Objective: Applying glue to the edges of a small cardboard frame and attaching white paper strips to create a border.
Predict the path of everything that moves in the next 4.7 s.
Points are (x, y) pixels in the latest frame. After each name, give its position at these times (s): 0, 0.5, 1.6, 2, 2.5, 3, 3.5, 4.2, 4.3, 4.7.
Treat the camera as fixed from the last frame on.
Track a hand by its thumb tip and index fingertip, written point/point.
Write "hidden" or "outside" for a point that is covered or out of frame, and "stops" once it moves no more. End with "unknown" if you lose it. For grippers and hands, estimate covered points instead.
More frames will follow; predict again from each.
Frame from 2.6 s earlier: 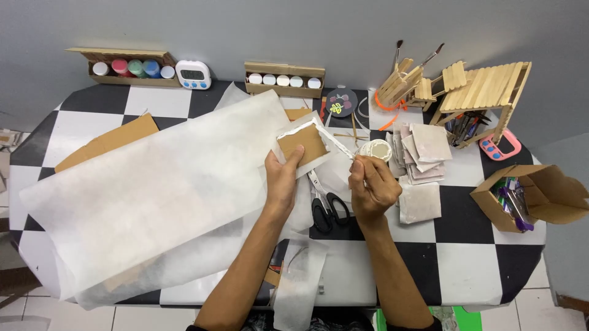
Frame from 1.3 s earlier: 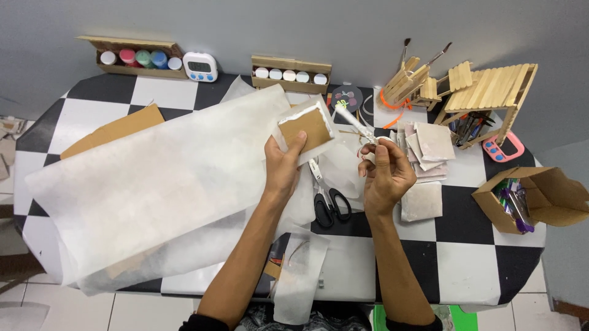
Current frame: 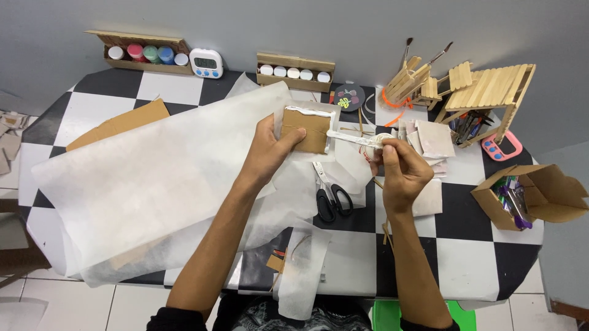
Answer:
small cardboard square with white paper backing: (306, 131) (304, 128) (299, 127) (303, 134) (326, 136) (327, 148) (313, 138) (310, 136) stops
glue-coated applicator stick: (355, 140) (350, 141) (409, 144) (390, 144) (391, 145) (391, 146) (392, 147) (418, 137) (420, 137) (387, 137)
left hand: (310, 130)/(309, 125) (310, 126)/(309, 120) (299, 129)/(294, 122) (308, 133)/(298, 126) (330, 142)/(318, 133) (334, 145)/(327, 134) (318, 135)/(312, 128) (312, 134)/(311, 125) stops
right hand: (386, 144)/(379, 141) (383, 150)/(374, 150) (431, 137)/(428, 143) (386, 137)/(395, 137) (332, 142)/(337, 132) (325, 144)/(328, 133) (396, 147)/(404, 128) (454, 130)/(454, 130) (456, 132)/(459, 133) (421, 136)/(415, 138)

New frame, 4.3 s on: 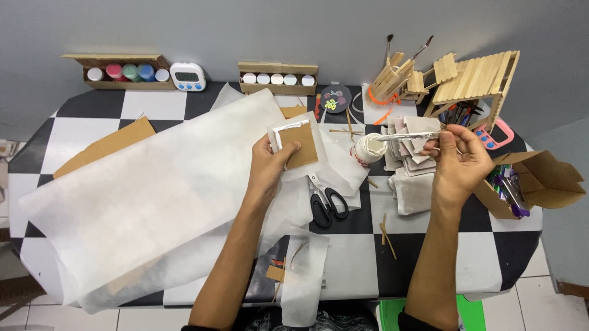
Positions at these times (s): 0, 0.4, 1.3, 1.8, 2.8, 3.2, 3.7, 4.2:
small cardboard square with white paper backing: (296, 145) (295, 145) (280, 139) (281, 141) (288, 143) (288, 143) (285, 140) (280, 138)
glue-coated applicator stick: (409, 136) (374, 139) (308, 135) (312, 132) (319, 135) (319, 138) (318, 142) (321, 145)
left hand: (298, 143)/(296, 132) (300, 144)/(295, 133) (284, 136)/(279, 125) (286, 138)/(281, 127) (292, 141)/(287, 131) (292, 141)/(285, 131) (287, 139)/(281, 129) (283, 137)/(275, 126)
right hand: (443, 129)/(446, 129) (408, 137)/(402, 138) (334, 155)/(331, 146) (338, 154)/(335, 145) (348, 153)/(341, 145) (349, 155)/(342, 149) (343, 163)/(340, 158) (347, 165)/(342, 159)

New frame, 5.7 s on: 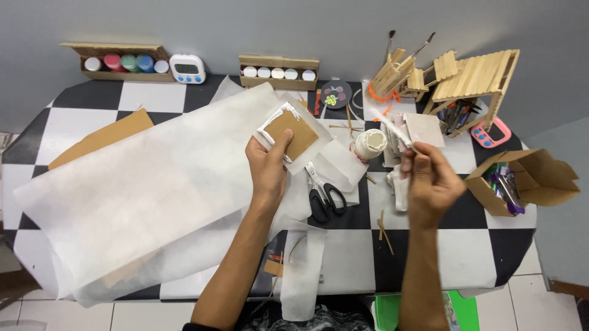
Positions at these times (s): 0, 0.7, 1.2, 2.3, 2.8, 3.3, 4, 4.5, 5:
small cardboard square with white paper backing: (290, 133) (303, 131) (301, 133) (315, 140) (315, 143) (303, 135) (293, 132) (293, 130) (285, 129)
glue-coated applicator stick: (399, 134) (379, 139) (387, 136) (399, 131) (362, 129) (348, 134) (325, 133) (332, 137) (329, 138)
left hand: (292, 130)/(284, 122) (305, 128)/(298, 117) (304, 131)/(297, 120) (319, 137)/(316, 127) (321, 140)/(317, 130) (307, 133)/(300, 124) (297, 128)/(289, 119) (296, 128)/(288, 119) (288, 126)/(279, 118)
right hand: (421, 152)/(414, 146) (381, 127)/(387, 136) (400, 120)/(400, 130) (446, 126)/(428, 132) (403, 119)/(387, 128) (384, 146)/(377, 141) (344, 152)/(345, 144) (355, 149)/(345, 150) (353, 151)/(343, 155)

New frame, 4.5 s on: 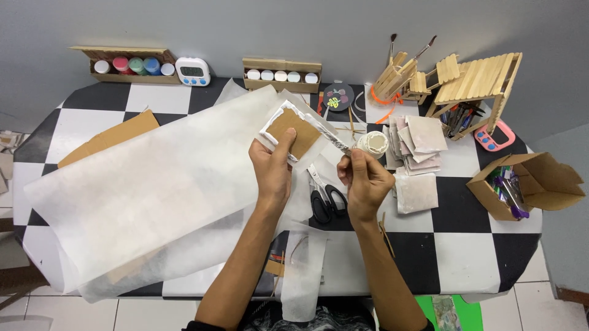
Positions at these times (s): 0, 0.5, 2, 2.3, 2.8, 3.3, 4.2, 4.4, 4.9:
small cardboard square with white paper backing: (293, 131) (285, 130) (285, 129) (285, 129) (289, 125) (307, 123) (303, 128) (304, 129) (289, 125)
glue-coated applicator stick: (331, 138) (329, 140) (331, 139) (335, 139) (404, 140) (380, 144) (394, 137) (410, 136) (331, 136)
left hand: (296, 129)/(288, 121) (287, 127)/(279, 119) (287, 126)/(280, 117) (286, 125)/(279, 116) (291, 121)/(283, 113) (310, 120)/(304, 110) (308, 124)/(301, 116) (308, 126)/(301, 117) (294, 122)/(287, 115)
right hand: (355, 150)/(345, 151) (353, 152)/(343, 156) (351, 158)/(352, 150) (358, 159)/(358, 151) (433, 152)/(431, 149) (386, 142)/(384, 143) (425, 127)/(417, 130) (449, 134)/(435, 138) (353, 150)/(351, 149)

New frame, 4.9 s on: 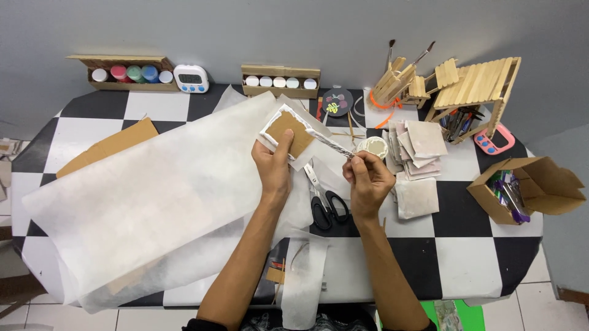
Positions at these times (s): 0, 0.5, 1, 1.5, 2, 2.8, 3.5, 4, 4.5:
small cardboard square with white paper backing: (288, 133) (285, 133) (282, 132) (283, 133) (282, 133) (278, 133) (278, 133) (276, 133) (273, 133)
left hand: (293, 130)/(286, 123) (288, 133)/(280, 126) (286, 130)/(278, 123) (285, 134)/(279, 127) (286, 132)/(280, 125) (283, 130)/(277, 124) (283, 130)/(276, 121) (280, 129)/(273, 122) (277, 129)/(269, 122)
right hand: (354, 157)/(351, 156) (352, 162)/(350, 158) (349, 163)/(347, 160) (345, 163)/(342, 159) (346, 163)/(343, 160) (348, 163)/(348, 157) (344, 162)/(341, 157) (343, 163)/(342, 156) (351, 165)/(350, 159)

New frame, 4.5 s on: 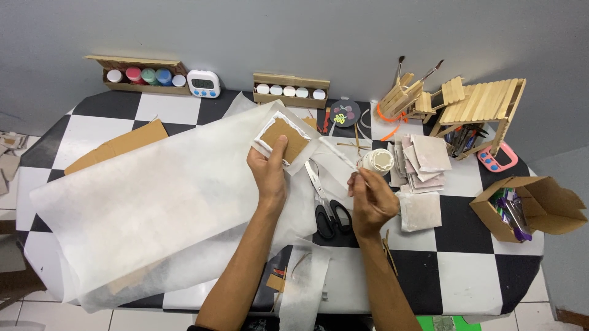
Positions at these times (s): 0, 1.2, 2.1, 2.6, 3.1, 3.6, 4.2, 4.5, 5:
small cardboard square with white paper backing: (283, 140) (317, 148) (310, 146) (306, 148) (306, 148) (304, 149) (299, 149) stops
glue-coated applicator stick: (340, 154) (385, 125) (405, 158) (396, 163) (386, 154) (389, 153) (359, 139) (336, 149) (322, 155)
left hand: (288, 137)/(279, 129) (317, 151)/(306, 137) (314, 141)/(307, 135) (306, 146)/(300, 139) (307, 146)/(300, 139) (305, 147)/(299, 140) (298, 146)/(293, 141) stops
right hand: (358, 175)/(358, 170) (340, 155)/(372, 126) (416, 175)/(423, 161) (410, 163)/(403, 161) (389, 148)/(389, 147) (407, 144)/(403, 150) (380, 163)/(382, 164) (344, 169)/(343, 174) (333, 175)/(333, 180)

